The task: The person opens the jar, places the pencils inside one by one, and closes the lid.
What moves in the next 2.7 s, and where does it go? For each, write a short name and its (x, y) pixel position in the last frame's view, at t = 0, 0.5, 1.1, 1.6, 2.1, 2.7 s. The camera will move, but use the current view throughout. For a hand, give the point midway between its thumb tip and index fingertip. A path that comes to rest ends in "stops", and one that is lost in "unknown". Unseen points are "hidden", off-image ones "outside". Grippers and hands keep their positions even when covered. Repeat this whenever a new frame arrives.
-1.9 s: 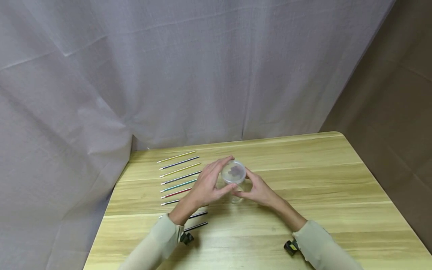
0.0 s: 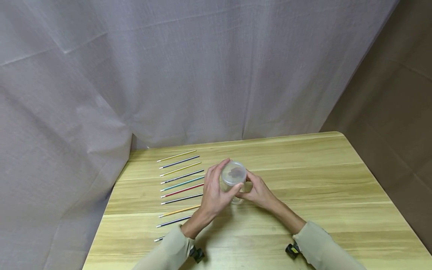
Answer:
left hand: (243, 171) (238, 172) (242, 182) stops
right hand: (241, 181) (245, 177) (240, 172) stops

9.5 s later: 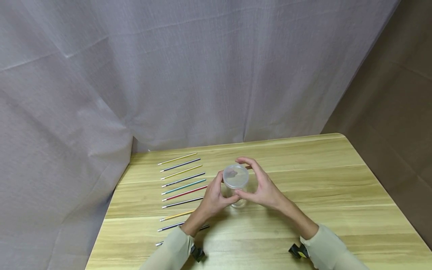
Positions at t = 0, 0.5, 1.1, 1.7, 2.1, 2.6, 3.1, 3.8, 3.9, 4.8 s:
clear round plastic jar lid: (236, 176) (236, 176) (237, 176) (244, 168) (281, 165) (296, 178) stops
left hand: (243, 182) (243, 183) (244, 183) (245, 182) (246, 183) (246, 183) (245, 183) (243, 183) (240, 184) (210, 223)
right hand: (243, 175) (244, 174) (243, 175) (253, 167) (287, 165) (302, 176) (302, 179) (276, 178) (267, 181) (241, 186)

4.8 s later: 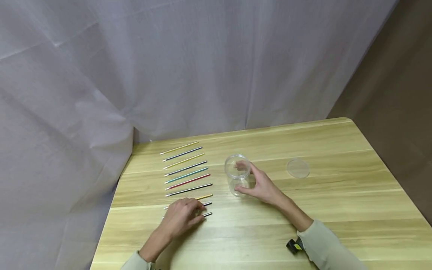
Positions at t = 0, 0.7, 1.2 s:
black pencil: (196, 218) (193, 219) (194, 209)

